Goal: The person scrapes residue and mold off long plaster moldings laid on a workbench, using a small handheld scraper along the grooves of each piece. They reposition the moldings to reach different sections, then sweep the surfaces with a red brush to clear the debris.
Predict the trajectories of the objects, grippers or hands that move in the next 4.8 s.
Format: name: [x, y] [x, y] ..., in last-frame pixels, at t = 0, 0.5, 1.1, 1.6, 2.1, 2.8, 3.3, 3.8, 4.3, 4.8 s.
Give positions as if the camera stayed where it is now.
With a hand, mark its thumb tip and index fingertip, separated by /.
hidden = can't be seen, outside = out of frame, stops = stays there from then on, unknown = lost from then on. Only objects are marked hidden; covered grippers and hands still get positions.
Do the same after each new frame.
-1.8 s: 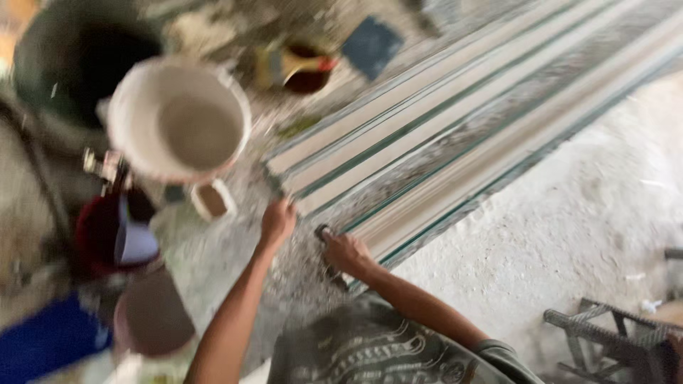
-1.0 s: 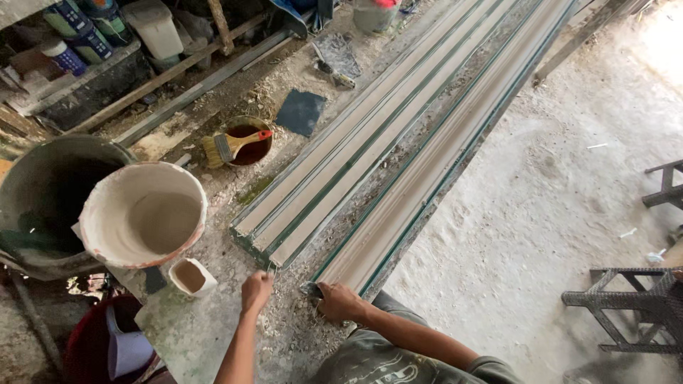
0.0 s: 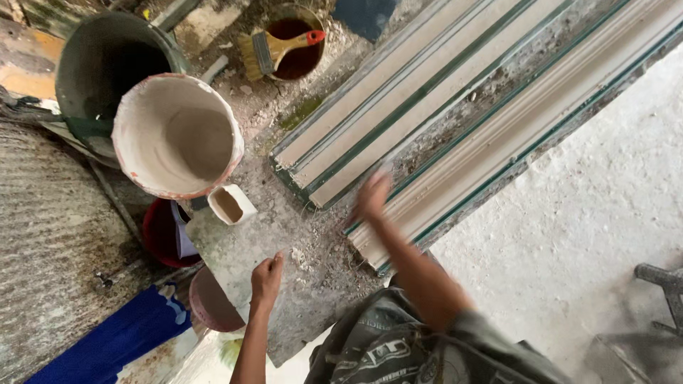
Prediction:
small scraper with red handle: [363, 203] [394, 180] [554, 41] outside outside outside outside outside outside outside
left hand: [283, 253]/[279, 270] [318, 225]/[312, 219] [449, 100]/[426, 70] [481, 66]/[427, 45] [468, 82]/[411, 65] [540, 2]/outside outside outside outside outside
right hand: [390, 170]/[370, 168] [410, 135]/[408, 135] [565, 3]/[554, 11] outside outside outside outside outside outside outside

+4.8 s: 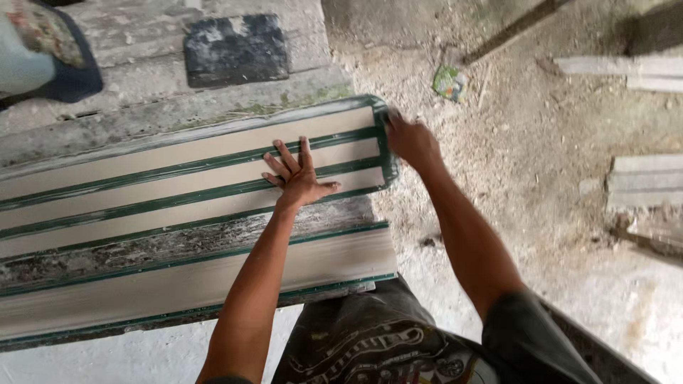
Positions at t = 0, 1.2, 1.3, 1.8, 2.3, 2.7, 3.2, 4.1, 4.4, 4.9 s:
small scraper with red handle: [395, 125] [409, 197] [423, 209] [390, 155] [392, 158] [359, 89] [229, 99] [383, 72] [308, 85] [303, 84]
left hand: [341, 188]/[301, 140] [338, 185]/[297, 137] [337, 181]/[293, 137] [354, 176]/[299, 140] [357, 166]/[308, 135] [295, 151]/[232, 159] [308, 153]/[245, 158] [310, 150]/[243, 151] stops
right hand: [387, 124]/[393, 113] [404, 189]/[397, 179] [414, 204]/[411, 195] [374, 124]/[370, 138] [391, 168]/[388, 149] [362, 98]/[363, 89] [213, 109]/[223, 108] [384, 82]/[377, 69] [310, 92]/[306, 81] [307, 91]/[299, 82]

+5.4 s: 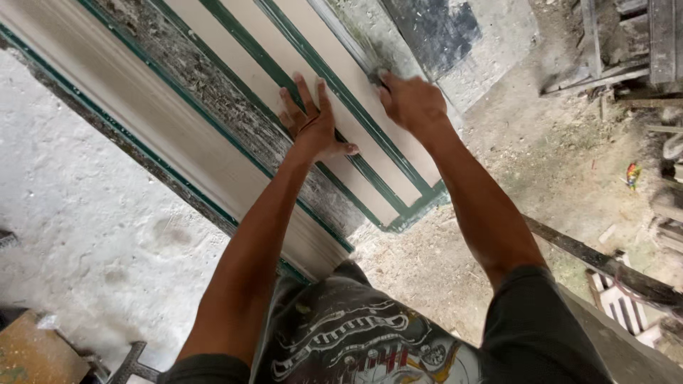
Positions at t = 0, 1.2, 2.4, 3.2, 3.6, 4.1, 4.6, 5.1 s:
small scraper with red handle: [384, 84] [362, 57] [333, 33] [374, 73] [337, 38] [370, 66] [324, 18] outside
left hand: [357, 152]/[316, 83] [338, 130]/[316, 74] outside outside outside outside outside outside
right hand: [384, 94]/[388, 82] [351, 65]/[361, 48] [336, 50]/[343, 40] [374, 89]/[371, 53] [324, 40]/[341, 36] [351, 60]/[365, 51] [312, 16]/[321, 2] outside

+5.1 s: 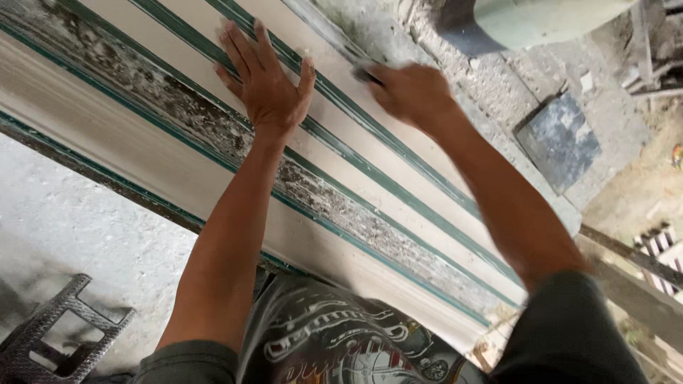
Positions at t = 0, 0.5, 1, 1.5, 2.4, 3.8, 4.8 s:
small scraper with red handle: [370, 78] [453, 129] outside [465, 161] [336, 45] outside [325, 30]
left hand: [306, 59]/[256, 26] [308, 57]/[257, 24] [305, 57]/[254, 23] [304, 57]/[253, 25] [320, 79]/[277, 44] [210, 14]/outside [209, 17]/outside
right hand: [378, 92]/[378, 72] [455, 143]/[453, 127] [322, 13]/[328, 16] [454, 164]/[457, 144] [339, 67]/[341, 45] outside [307, 30]/[320, 16]

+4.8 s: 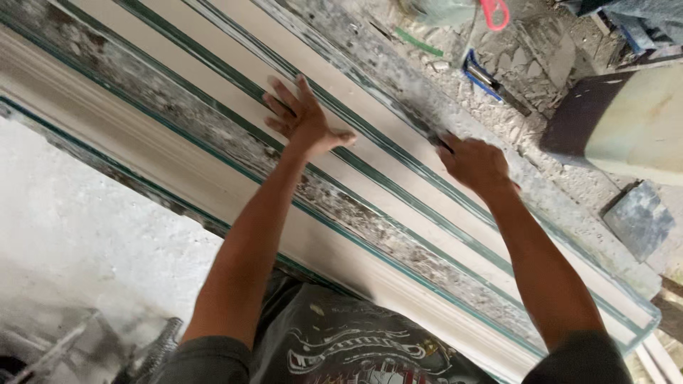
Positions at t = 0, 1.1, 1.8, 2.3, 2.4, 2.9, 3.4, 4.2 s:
small scraper with red handle: [444, 145] [357, 71] [340, 62] [273, 5] [319, 31] outside [483, 164] [309, 36]
left hand: [354, 138]/[296, 78] [272, 78]/[200, 19] [276, 79]/[200, 18] [274, 79]/[204, 21] [275, 80]/[205, 22] [274, 81]/[204, 25] [271, 80]/[195, 20] [274, 80]/[202, 23]
right hand: [433, 148]/[437, 132] [355, 81]/[360, 66] [331, 67]/[337, 56] [274, 15]/[279, 5] [309, 38]/[314, 30] outside [478, 170]/[484, 158] [302, 43]/[307, 29]

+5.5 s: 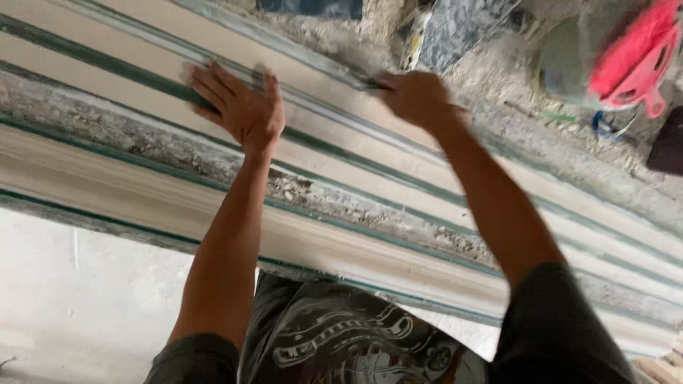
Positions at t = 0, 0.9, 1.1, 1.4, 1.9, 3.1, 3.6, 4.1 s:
small scraper with red handle: [380, 85] [449, 121] [386, 89] [402, 105] [387, 99] [318, 69] [351, 83] [319, 71]
left hand: [270, 74]/[210, 65] [270, 78]/[211, 69] [271, 79]/[213, 69] [269, 80]/[210, 68] [267, 79]/[208, 68] [289, 93]/[237, 78] [174, 29]/[118, 1] [170, 26]/outside
right hand: [381, 98]/[381, 84] [425, 123]/[423, 106] [384, 96]/[381, 88] [408, 121]/[402, 109] [393, 111]/[391, 97] [328, 81]/[332, 65] [353, 95]/[362, 82] [318, 81]/[321, 63]

